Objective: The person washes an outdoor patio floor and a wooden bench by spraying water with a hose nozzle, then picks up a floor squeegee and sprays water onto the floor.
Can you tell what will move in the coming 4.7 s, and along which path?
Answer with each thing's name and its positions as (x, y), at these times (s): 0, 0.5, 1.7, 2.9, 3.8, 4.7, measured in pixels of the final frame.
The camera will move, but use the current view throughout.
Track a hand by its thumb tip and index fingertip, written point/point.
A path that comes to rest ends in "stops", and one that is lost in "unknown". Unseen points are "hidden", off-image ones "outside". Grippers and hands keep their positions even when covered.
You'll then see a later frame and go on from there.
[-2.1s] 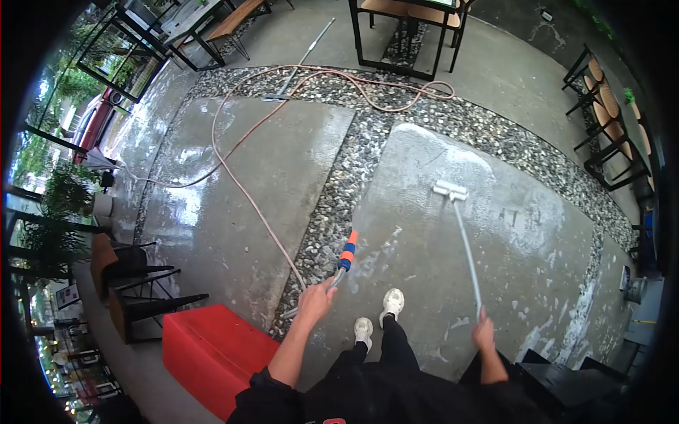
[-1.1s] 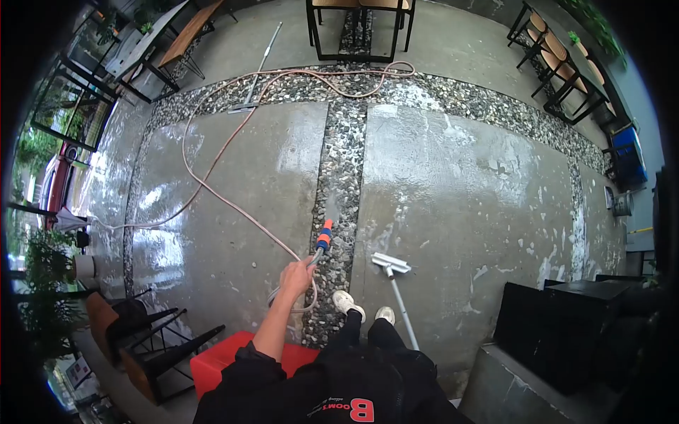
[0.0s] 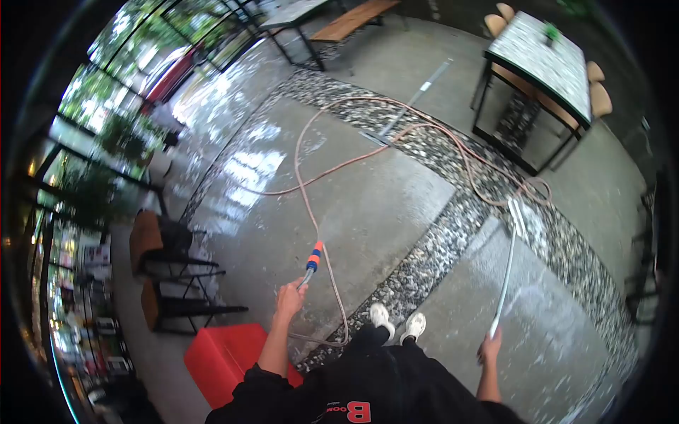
garden hose with orange and blue nozzle: (313, 261) (246, 216) (215, 134) (188, 97) (188, 88) (189, 84)
long-handled white floor brush: (508, 267) (475, 226) (297, 65) (219, 82) (216, 79) (213, 75)
left hand: (305, 287)/(304, 279) (245, 239)/(247, 237) (215, 136)/(218, 141) (187, 99)/(188, 102) (186, 89)/(187, 91) (187, 86)/(188, 87)
right hand: (491, 333)/(501, 324) (480, 255)/(478, 258) (310, 63)/(312, 65) (228, 76)/(230, 76) (222, 68)/(223, 69) (214, 66)/(215, 66)

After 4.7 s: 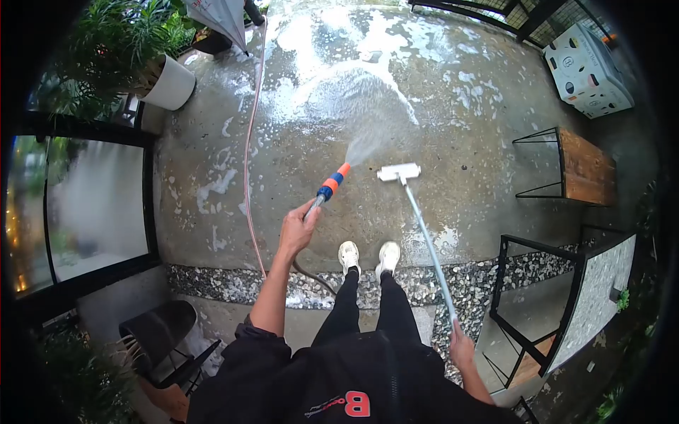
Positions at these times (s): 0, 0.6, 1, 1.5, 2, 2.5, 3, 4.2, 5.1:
garden hose with orange and blue nozzle: (332, 184) (345, 141) (323, 83) (305, 20) (305, 0) outside outside outside outside
long-handled white floor brush: (429, 244) (455, 219) (422, 97) (399, 38) (385, 10) outside outside outside outside
left hand: (318, 211)/(316, 202) (332, 177)/(329, 165) (312, 106)/(310, 100) (295, 34)/(295, 34) (299, 10)/(297, 10) outside outside outside (243, 7)/(243, 6)
right hand: (455, 334)/(458, 319) (495, 309)/(496, 291) (469, 153)/(465, 143) (448, 66)/(445, 62) (430, 26)/(428, 25) outside outside outside outside

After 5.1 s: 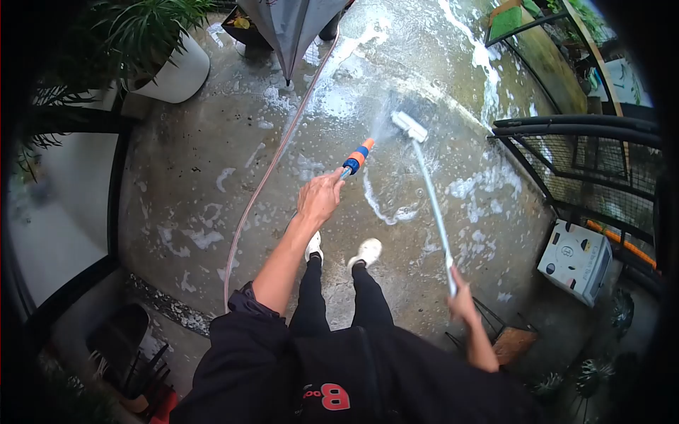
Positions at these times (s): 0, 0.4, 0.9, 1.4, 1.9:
garden hose with orange and blue nozzle: (356, 159) (357, 149) (354, 127) (330, 115) (303, 91)
long-handled white floor brush: (435, 204) (437, 131) (438, 152) (412, 208) (367, 147)
left hand: (340, 182)/(340, 169) (343, 174)/(342, 163) (340, 152)/(340, 141) (316, 139)/(316, 127) (284, 117)/(285, 108)
right hand: (454, 290)/(454, 265) (455, 210)/(453, 184) (470, 237)/(465, 207) (459, 318)/(456, 290) (395, 266)/(391, 229)

